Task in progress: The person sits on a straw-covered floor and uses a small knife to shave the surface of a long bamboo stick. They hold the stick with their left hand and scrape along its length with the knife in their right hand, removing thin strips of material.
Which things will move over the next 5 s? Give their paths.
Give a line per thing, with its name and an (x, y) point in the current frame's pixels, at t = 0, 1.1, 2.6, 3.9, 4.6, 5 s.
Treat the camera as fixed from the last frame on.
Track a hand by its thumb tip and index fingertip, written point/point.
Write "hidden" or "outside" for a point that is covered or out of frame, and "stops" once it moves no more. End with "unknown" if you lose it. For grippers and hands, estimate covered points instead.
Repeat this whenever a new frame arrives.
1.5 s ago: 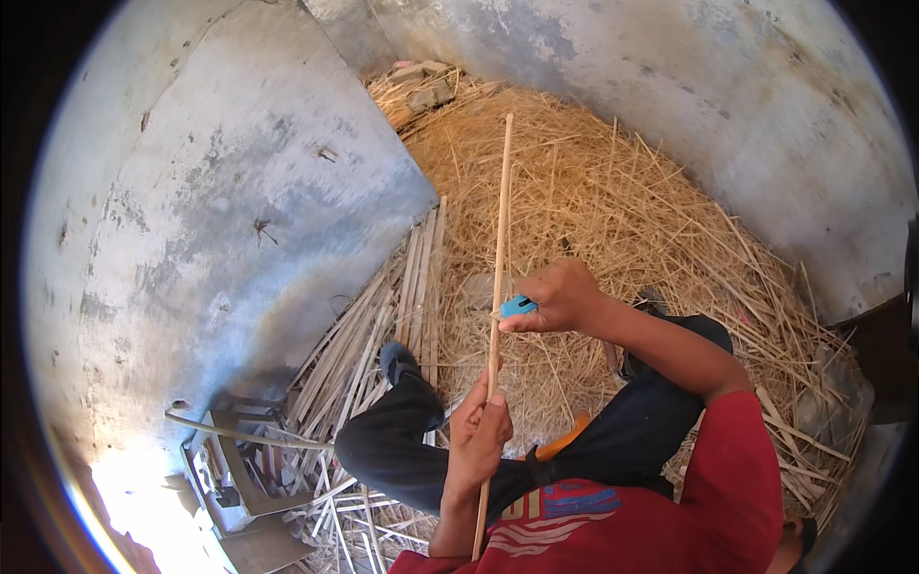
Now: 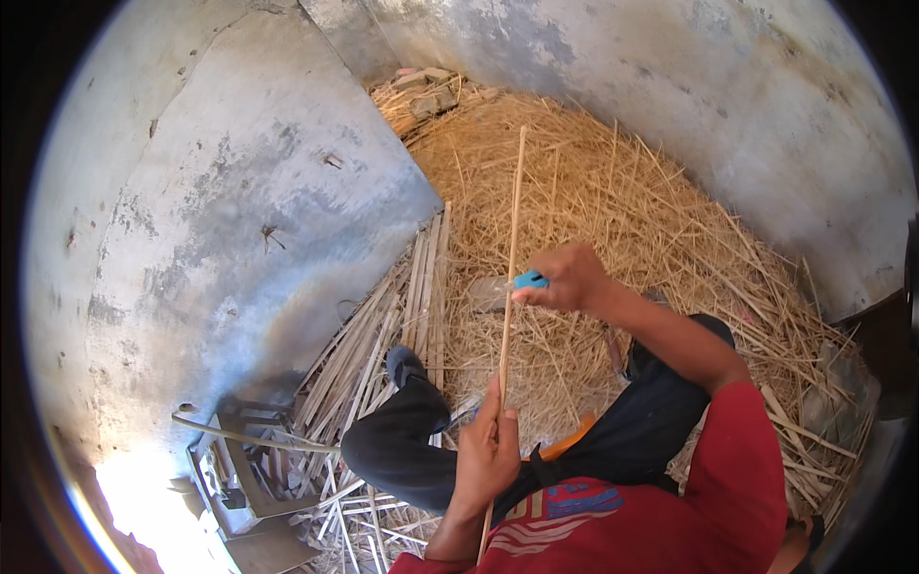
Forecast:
long bamboo stick: (505, 344) (553, 362) (514, 355) (494, 346) (505, 349) (494, 347)
small blue knife: (531, 280) (606, 182) (542, 246) (571, 228) (537, 265) (519, 288)
left hand: (508, 416)/(496, 383) (532, 467)/(523, 428) (509, 420)/(511, 391) (485, 424)/(500, 397) (497, 404)/(512, 378) (495, 405)/(506, 377)
right hand: (511, 310)/(550, 290) (591, 191)/(618, 193) (521, 270)/(561, 261) (549, 233)/(577, 241) (514, 303)/(555, 290) (505, 309)/(541, 285)

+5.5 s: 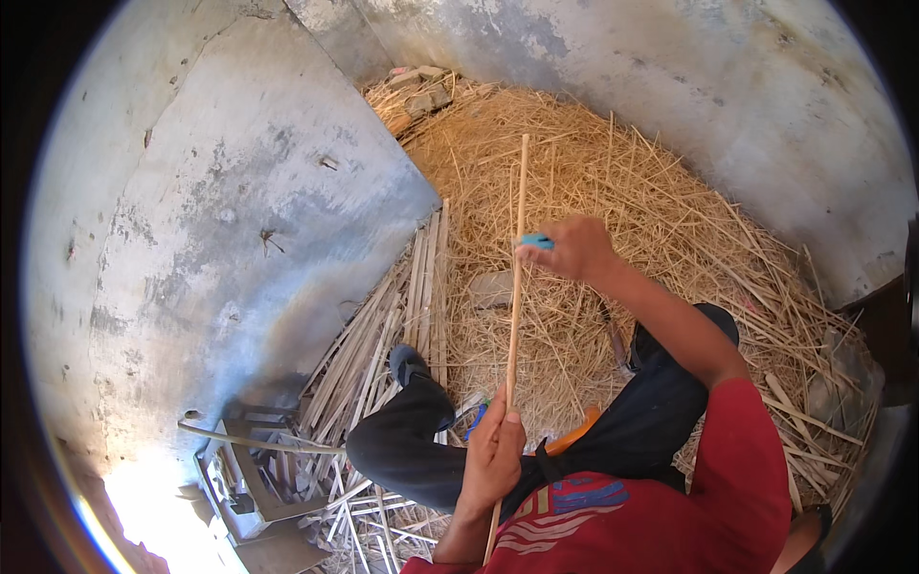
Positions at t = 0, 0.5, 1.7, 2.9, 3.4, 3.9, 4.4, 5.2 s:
long bamboo stick: (513, 349) (510, 349) (537, 361) (506, 336) (509, 345) (499, 334) (510, 338) (531, 349)
small blue knife: (537, 241) (536, 244) (574, 193) (526, 336) (535, 272) (522, 293) (537, 226) (567, 200)
left hand: (513, 414)/(509, 380) (512, 418)/(505, 384) (525, 455)/(521, 421) (500, 389)/(513, 359) (514, 400)/(503, 362) (500, 395)/(502, 358) (509, 403)/(515, 368) (525, 435)/(525, 397)
right hand: (516, 261)/(558, 252) (513, 272)/(547, 262) (559, 209)/(588, 212) (514, 353)/(550, 322) (514, 307)/(552, 289) (507, 321)/(547, 290) (516, 246)/(557, 240) (544, 215)/(578, 222)

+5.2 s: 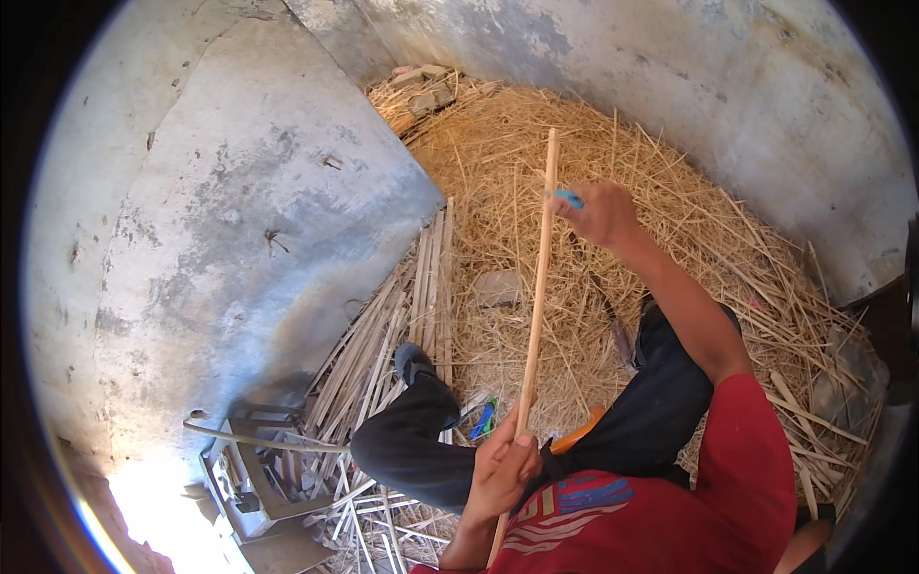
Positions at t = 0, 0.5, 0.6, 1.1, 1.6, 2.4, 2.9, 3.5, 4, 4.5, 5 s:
long bamboo stick: (534, 347) (553, 361) (601, 366) (494, 329) (505, 334) (505, 342) (516, 346) (589, 363) (493, 345) (506, 350) (500, 351)
small blue knife: (569, 198) (599, 165) (589, 192) (527, 340) (530, 317) (528, 307) (541, 288) (609, 167) (520, 340) (534, 262) (521, 301)
left hand: (529, 434)/(529, 395) (537, 469)/(537, 433) (547, 500)/(550, 463) (484, 392)/(508, 380) (497, 391)/(521, 382) (497, 400)/(523, 394) (506, 418)/(528, 411) (542, 481)/(560, 477) (490, 415)/(496, 387) (509, 416)/(504, 389) (507, 415)/(495, 382)
right hand: (546, 213)/(581, 220) (577, 166)/(599, 173) (645, 128)/(656, 151) (517, 359)/(552, 324) (518, 340)/(556, 302) (518, 318)/(551, 291) (523, 309)/(563, 286) (587, 165)/(614, 181) (510, 360)/(536, 325) (516, 296)/(550, 277) (506, 326)/(548, 304)

